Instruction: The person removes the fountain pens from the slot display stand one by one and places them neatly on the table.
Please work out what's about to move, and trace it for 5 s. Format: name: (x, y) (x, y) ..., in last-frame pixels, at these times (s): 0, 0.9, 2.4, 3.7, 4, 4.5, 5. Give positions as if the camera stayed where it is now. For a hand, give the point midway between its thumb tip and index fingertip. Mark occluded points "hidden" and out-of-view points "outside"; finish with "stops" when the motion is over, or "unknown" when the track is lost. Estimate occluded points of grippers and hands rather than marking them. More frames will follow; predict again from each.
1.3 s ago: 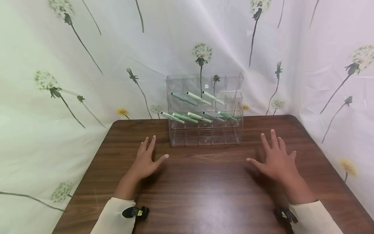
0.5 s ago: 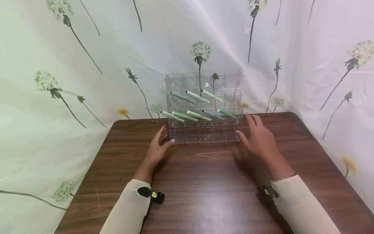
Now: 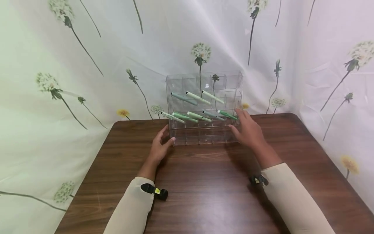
bright green fountain pen: (227, 115) (227, 115) (230, 108) (214, 133) (211, 138) (204, 146) (198, 153)
right hand: (224, 117) (218, 115) (221, 109) (202, 123) (199, 129) (193, 136) (187, 142)

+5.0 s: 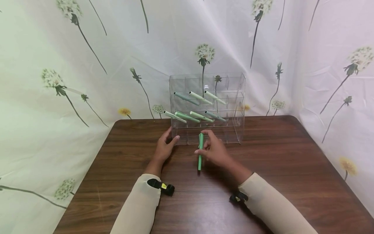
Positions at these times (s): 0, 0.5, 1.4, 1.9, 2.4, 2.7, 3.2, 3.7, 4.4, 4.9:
bright green fountain pen: (200, 152) (194, 158) (182, 163) (179, 164) stops
right hand: (190, 142) (184, 147) (172, 152) (169, 154) (169, 155) (169, 156) (169, 156) (170, 155) (178, 152) (183, 150)

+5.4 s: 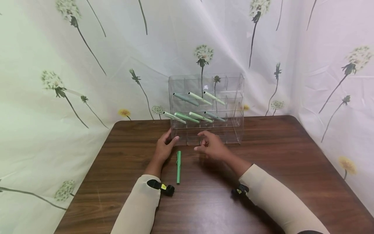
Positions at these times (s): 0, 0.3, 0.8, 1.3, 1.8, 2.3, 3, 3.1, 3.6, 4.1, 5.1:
gray-blue fountain pen: (214, 116) (214, 116) (214, 116) (214, 116) (214, 116) (214, 116) (214, 114) (214, 114) (215, 112) (217, 108) (205, 129)
right hand: (188, 141) (194, 133) (203, 125) (205, 119) (206, 117) (205, 115) (205, 115) (205, 114) (207, 110) (207, 106) (196, 118)

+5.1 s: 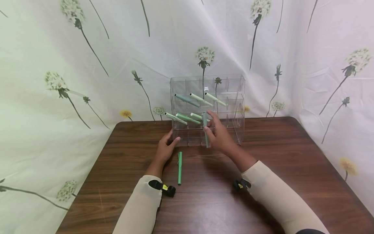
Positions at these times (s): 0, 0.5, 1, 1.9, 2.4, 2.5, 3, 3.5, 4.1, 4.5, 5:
gray-blue fountain pen: (206, 130) (200, 142) (197, 149) (191, 160) (189, 164) (188, 164) (187, 166) stops
right hand: (197, 118) (191, 129) (187, 138) (182, 150) (180, 154) (180, 154) stops

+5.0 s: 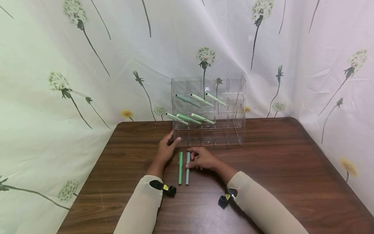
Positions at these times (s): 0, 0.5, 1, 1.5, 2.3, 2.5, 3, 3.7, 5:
right hand: (179, 157) (179, 156) (182, 154) (187, 152) (194, 135) (195, 131) (197, 121) (194, 119) (192, 117)

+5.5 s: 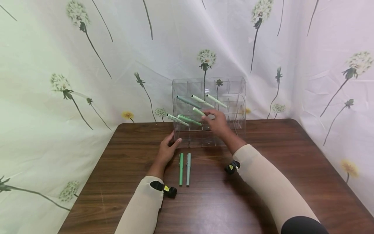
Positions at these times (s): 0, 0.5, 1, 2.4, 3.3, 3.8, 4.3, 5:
pale mint fountain pen: (203, 115) (203, 112) (205, 110) (203, 140) (203, 156) (201, 161) (197, 165) (197, 167)
right hand: (194, 115) (194, 112) (195, 109) (194, 129) (194, 146) (193, 151) (189, 156) (188, 158)

